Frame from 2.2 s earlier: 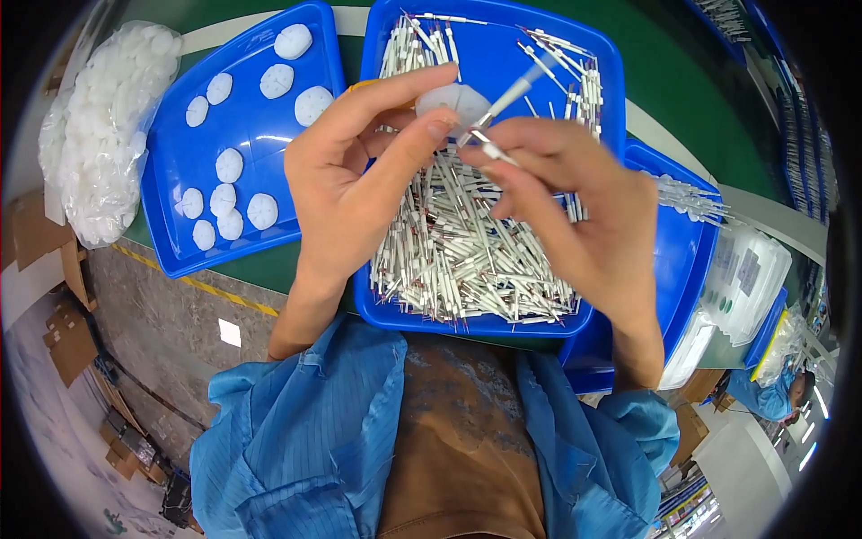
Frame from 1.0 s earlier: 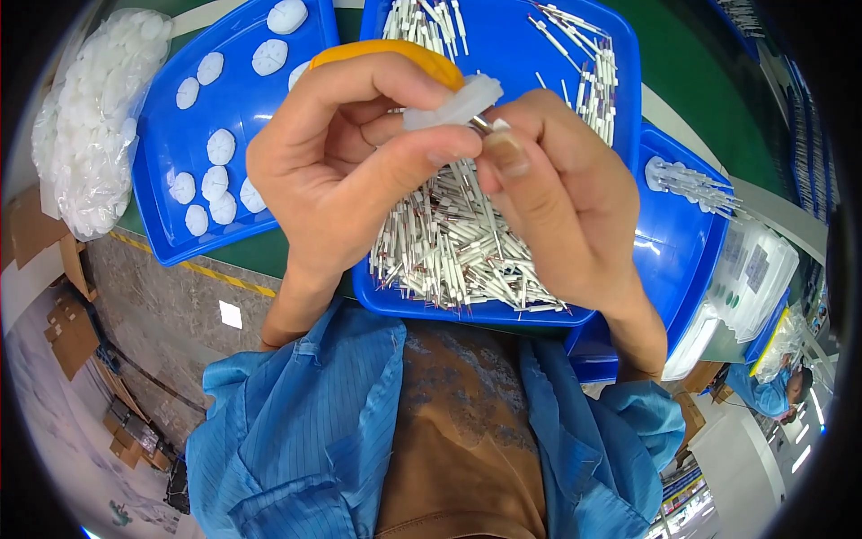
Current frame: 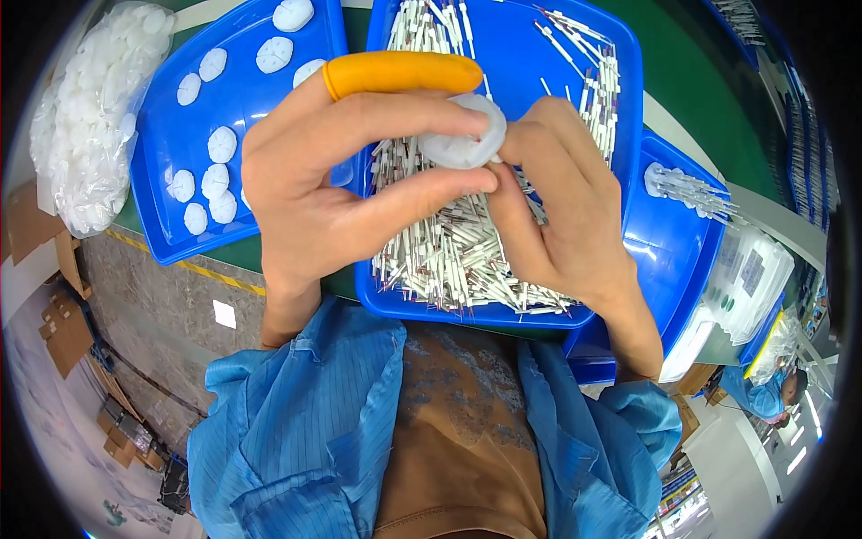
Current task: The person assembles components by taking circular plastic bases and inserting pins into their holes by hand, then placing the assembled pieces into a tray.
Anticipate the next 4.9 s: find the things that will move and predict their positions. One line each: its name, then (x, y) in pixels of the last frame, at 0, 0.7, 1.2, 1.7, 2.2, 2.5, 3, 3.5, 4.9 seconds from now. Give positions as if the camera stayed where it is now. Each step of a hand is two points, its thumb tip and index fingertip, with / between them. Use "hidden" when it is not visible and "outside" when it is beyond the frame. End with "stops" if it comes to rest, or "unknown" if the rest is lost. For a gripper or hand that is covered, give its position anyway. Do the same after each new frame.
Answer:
round white plastic base: (463, 132) (466, 139) (460, 138) (462, 140) (448, 130) (441, 103) (438, 92) (462, 113) (487, 202)
white pin with metal tips: (500, 163) (500, 172) (497, 171) (504, 178) (476, 195) (447, 169) (449, 166) (478, 189) hidden
white pin with metal tips: hidden hidden hidden hidden (508, 108) (510, 137) (500, 131) (521, 169) hidden
left hand: (456, 182)/(448, 115) (476, 202)/(450, 111) (459, 188)/(441, 109) (465, 195)/(439, 130) (456, 168)/(426, 102) (403, 94)/(410, 71) (371, 91)/(392, 59) (442, 151)/(428, 83) (481, 265)/(475, 221)
right hand: (504, 167)/(488, 145) (498, 184)/(485, 159) (500, 181)/(484, 159) (511, 183)/(487, 157) (522, 134)/(507, 118) (508, 143)/(507, 123) (491, 150)/(484, 128) (485, 163)/(484, 153) (531, 209)/(513, 211)

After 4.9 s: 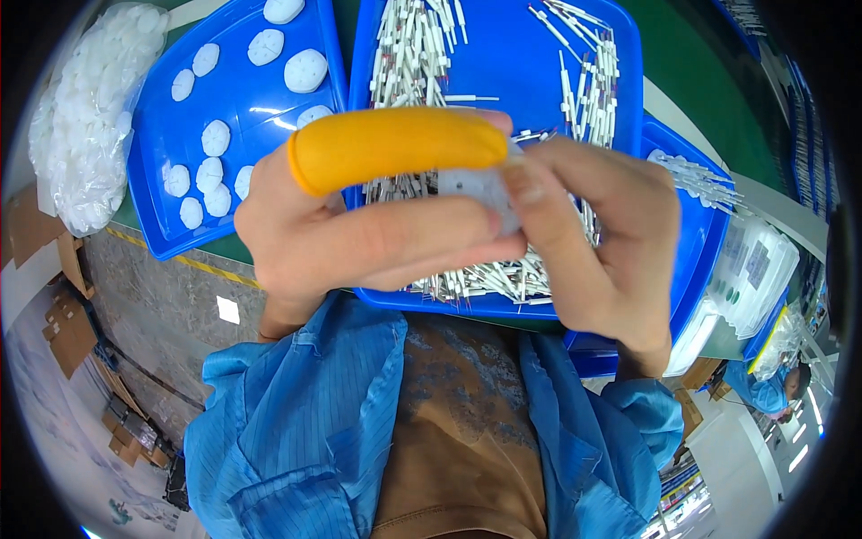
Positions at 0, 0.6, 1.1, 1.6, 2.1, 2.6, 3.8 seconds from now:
round white plastic base: (478, 186) (454, 89) (429, 51) (402, 45) (420, 59) (422, 59) (443, 104)
white pin with metal tips: hidden (463, 193) (428, 137) (406, 135) (414, 152) (420, 156) (445, 211)
white pin with metal tips: hidden (498, 174) (459, 121) (437, 115) (443, 132) (455, 137) (453, 208)
white pin with metal tips: hidden hidden (504, 95) (538, 110) (481, 153) (521, 124) (499, 133)
left hand: (475, 253)/(465, 205) (376, 137)/(388, 66) (363, 61)/(400, 35) (344, 65)/(375, 36) (345, 61)/(380, 48) (354, 72)/(384, 46) (416, 172)/(395, 87)
right hand: (524, 191)/(506, 195) (553, 164)/(541, 142) (512, 118)/(530, 62) (519, 133)/(518, 86) (474, 183)/(465, 162) (480, 124)/(482, 107) (466, 168)/(462, 154)

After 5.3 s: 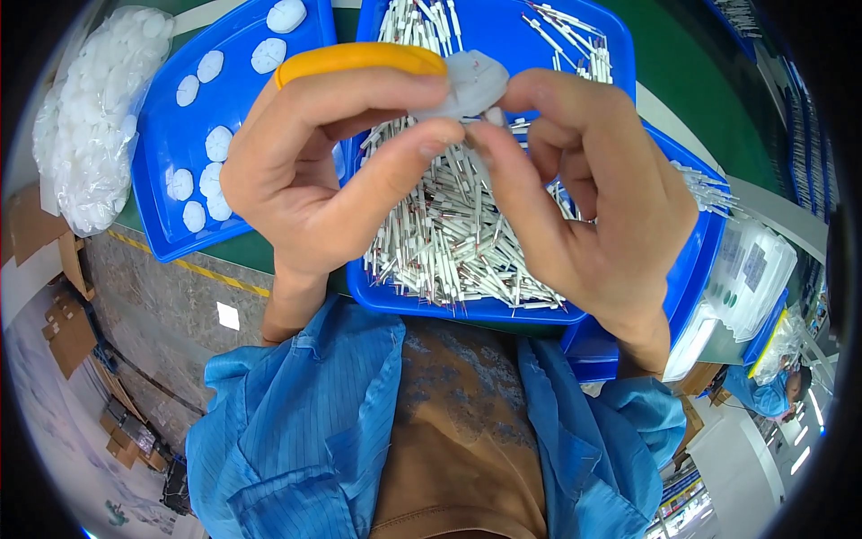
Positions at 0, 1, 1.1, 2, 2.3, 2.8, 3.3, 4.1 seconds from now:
round white plastic base: (466, 85) (411, 79) (410, 67) (414, 99) (432, 118) (453, 148) (428, 156) (466, 174)
white pin with metal tips: hidden (381, 165) (380, 150) (414, 183) (450, 186) hidden hidden hidden
white pin with metal tips: hidden (426, 166) (426, 151) (452, 173) (462, 180) hidden hidden hidden
white pin with metal tips: (497, 120) (387, 158) (384, 144) (418, 170) hidden hidden hidden hidden
white pin with metal tips: hidden (553, 81) (576, 108) (510, 182) (515, 163) (482, 189) hidden hidden
left hand: (432, 135)/(401, 72) (321, 105)/(373, 46) (318, 96)/(377, 37) (325, 140)/(369, 58) (382, 192)/(396, 102) (399, 241)/(358, 132) (444, 251)/(385, 178) (458, 242)/(456, 200)
right hand: (492, 137)/(504, 92) (570, 116)/(566, 96) (574, 132)/(564, 98) (475, 167)/(473, 163) (476, 157)/(472, 152) (443, 205)/(454, 163) (449, 199)/(454, 160) (503, 164)/(494, 175)

